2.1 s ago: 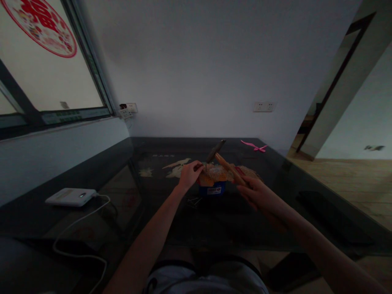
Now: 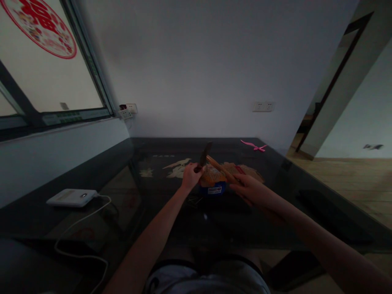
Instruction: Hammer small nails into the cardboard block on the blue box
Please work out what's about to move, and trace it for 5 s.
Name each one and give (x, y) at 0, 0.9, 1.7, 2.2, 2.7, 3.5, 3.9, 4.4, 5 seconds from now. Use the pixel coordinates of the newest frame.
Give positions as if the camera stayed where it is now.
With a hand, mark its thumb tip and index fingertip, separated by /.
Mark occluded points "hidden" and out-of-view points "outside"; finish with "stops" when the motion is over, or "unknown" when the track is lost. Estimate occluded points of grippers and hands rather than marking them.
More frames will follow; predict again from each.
wooden-handled hammer: (227, 174) (229, 174) (229, 174) (230, 172) (236, 171) (232, 175) (232, 170) (230, 174) (228, 175)
right hand: (230, 186)/(231, 186) (232, 187)/(232, 188) (231, 187)/(233, 188) (233, 186)/(233, 186) (240, 186)/(237, 185) (236, 187)/(236, 188) (235, 184)/(233, 183) (233, 187)/(231, 187) (232, 187)/(230, 187)

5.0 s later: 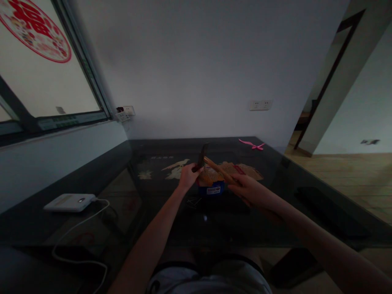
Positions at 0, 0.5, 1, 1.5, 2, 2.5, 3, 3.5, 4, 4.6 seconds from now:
wooden-handled hammer: (225, 175) (227, 173) (227, 173) (232, 172) (231, 170) (230, 173) (233, 170) (239, 173) (240, 175) (240, 176)
small metal nail: hidden hidden hidden hidden hidden hidden hidden hidden (190, 203) (185, 188)
left hand: (202, 169)/(201, 170) (202, 169)/(202, 171) (202, 169)/(201, 170) (205, 169)/(204, 168) (205, 169)/(205, 169) (206, 169)/(205, 169) (205, 170)/(205, 168) (188, 168)/(190, 168) (189, 204)/(187, 200) (186, 189)/(185, 189)
right hand: (229, 187)/(228, 187) (230, 187)/(230, 187) (230, 187)/(231, 187) (235, 185)/(234, 185) (234, 183)/(233, 184) (235, 185)/(236, 187) (234, 184)/(232, 183) (236, 188)/(233, 181) (237, 189)/(235, 182) (238, 189)/(236, 183)

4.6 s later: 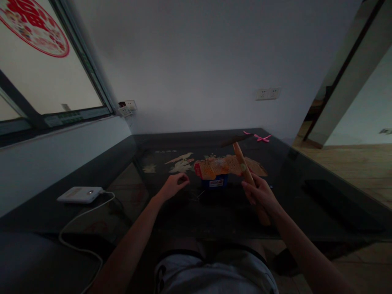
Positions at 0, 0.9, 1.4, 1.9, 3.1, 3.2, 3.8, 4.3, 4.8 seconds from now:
wooden-handled hammer: (244, 168) (245, 168) (245, 168) (246, 169) (240, 166) (240, 164) (238, 159) (237, 163) (238, 166)
small metal nail: (188, 181) (185, 175) (181, 159) (212, 157) (212, 161) stops
left hand: (189, 182)/(188, 182) (186, 178)/(186, 175) (182, 159)/(180, 159) (213, 157)/(212, 156) (211, 162)/(211, 161) stops

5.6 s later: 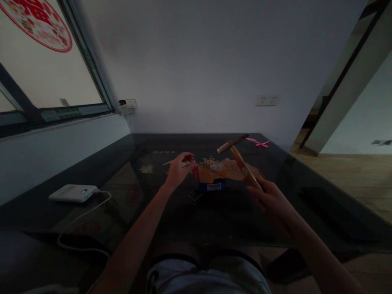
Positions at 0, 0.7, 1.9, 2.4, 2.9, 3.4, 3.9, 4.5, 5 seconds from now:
wooden-handled hammer: (246, 170) (252, 175) (248, 177) (244, 167) (241, 167) (242, 170) (242, 167) (240, 172) (243, 167)
small metal nail: hidden (196, 198) (214, 163) stops
left hand: (194, 164)/(194, 159) (190, 203)/(190, 204) (213, 164)/(214, 163) stops

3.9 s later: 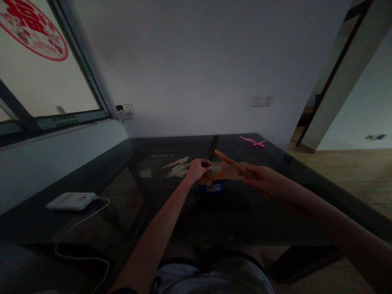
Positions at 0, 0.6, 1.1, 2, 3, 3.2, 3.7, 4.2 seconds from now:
wooden-handled hammer: (239, 167) (237, 172) (239, 167) (239, 168) (235, 169) stops

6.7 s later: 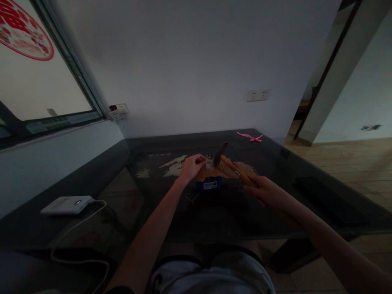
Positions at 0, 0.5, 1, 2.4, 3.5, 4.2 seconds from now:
wooden-handled hammer: (241, 174) (241, 173) (234, 168) (235, 167) (225, 167) (221, 170)
left hand: (206, 162)/(206, 162) (206, 164)/(206, 163) (205, 164)/(205, 163) (201, 166)/(200, 157) (200, 165)/(200, 164) (197, 164)/(196, 164)
right hand: (242, 189)/(242, 187) (242, 188)/(241, 186) (236, 183)/(233, 180) (235, 180)/(233, 176) (226, 180)/(228, 180) (225, 181)/(226, 182)

